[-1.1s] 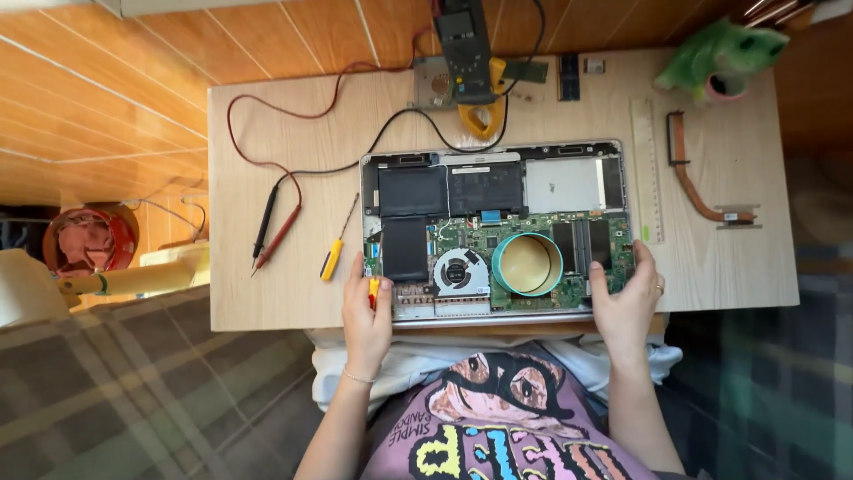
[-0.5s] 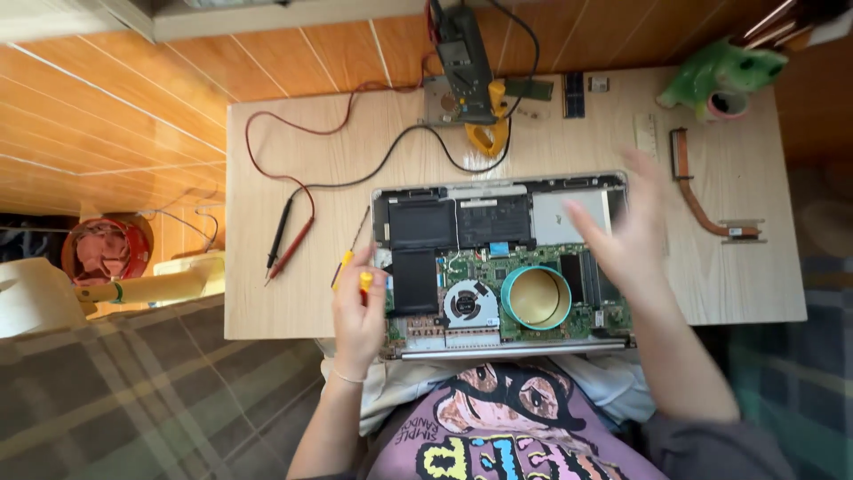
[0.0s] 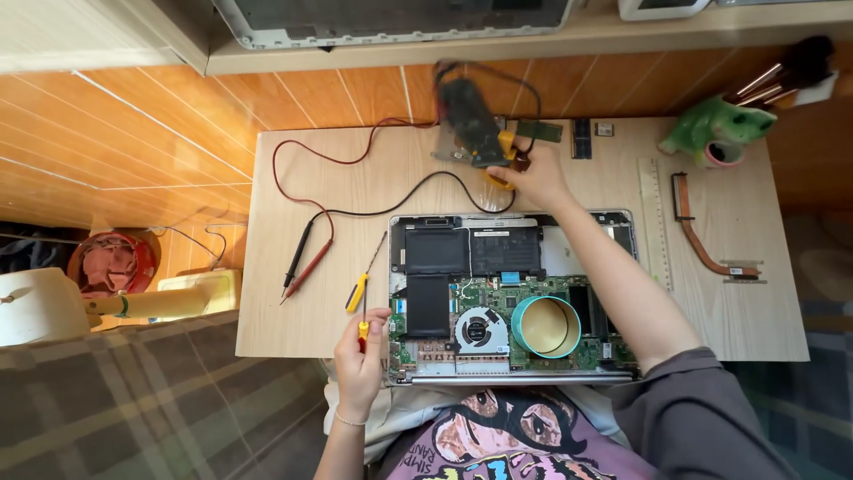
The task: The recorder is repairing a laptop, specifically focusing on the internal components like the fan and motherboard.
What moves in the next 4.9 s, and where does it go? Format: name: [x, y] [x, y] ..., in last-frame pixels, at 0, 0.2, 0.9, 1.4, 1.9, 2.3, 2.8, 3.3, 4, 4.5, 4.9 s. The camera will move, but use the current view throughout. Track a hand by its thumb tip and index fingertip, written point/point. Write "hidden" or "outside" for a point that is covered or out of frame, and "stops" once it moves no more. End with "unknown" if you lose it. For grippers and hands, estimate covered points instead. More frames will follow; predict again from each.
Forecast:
grey and yellow clamp meter: [477, 129] [428, 157] [402, 173] [397, 181] stops
red and yellow screwdriver: [364, 324] [365, 330] [372, 344] [437, 237] [418, 254] [397, 305] [377, 321] [422, 342] [491, 380] [490, 377] [460, 377]
round teal tin: [546, 327] [546, 327] [546, 327] [546, 327] [546, 327] [546, 327] [546, 327] [538, 358] [548, 353] [545, 356] [541, 330]
left hand: [378, 322]/[386, 318] [378, 329]/[386, 324] [384, 341]/[392, 341] [444, 245]/[439, 243] [432, 262]/[429, 253] [410, 304]/[411, 296] [392, 316]/[385, 296] [428, 353]/[412, 325] [494, 393]/[489, 377] [493, 386]/[488, 369] [460, 389]/[447, 370]
right hand: [489, 172]/[496, 146] [460, 189]/[461, 155] [430, 179]/[434, 152] [569, 274]/[562, 261] [636, 333]/[646, 315] [632, 340]/[649, 319] [550, 393]/[611, 313] [515, 395]/[584, 321] [511, 383]/[617, 348] [510, 384]/[609, 344] [517, 359]/[595, 303]

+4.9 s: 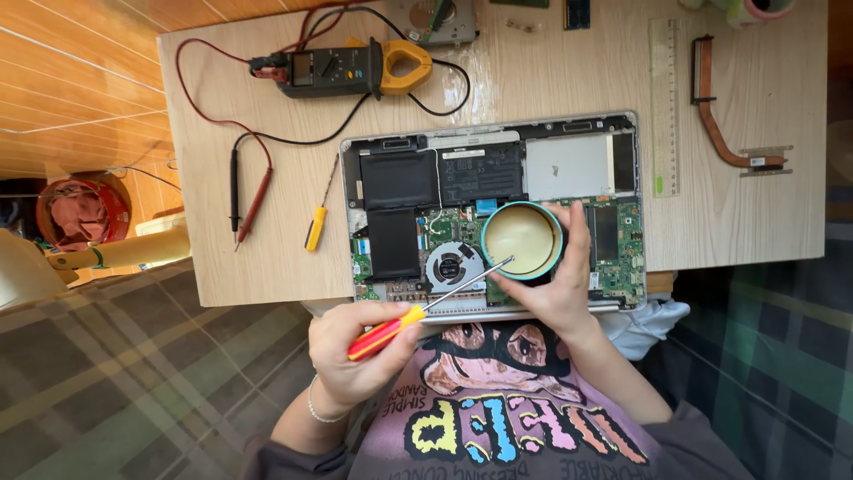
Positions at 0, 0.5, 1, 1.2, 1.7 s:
red and yellow screwdriver: [416, 313] [350, 206] [356, 171] [359, 168] [362, 167]
left hand: [416, 326]/[400, 308] [351, 212]/[342, 205] [358, 176]/[348, 169] [362, 175]/[351, 168] [366, 174]/[354, 167]
right hand: [492, 277]/[580, 211] [505, 265]/[576, 180] [447, 144]/[420, 131] [443, 144]/[413, 129] [441, 144]/[411, 128]

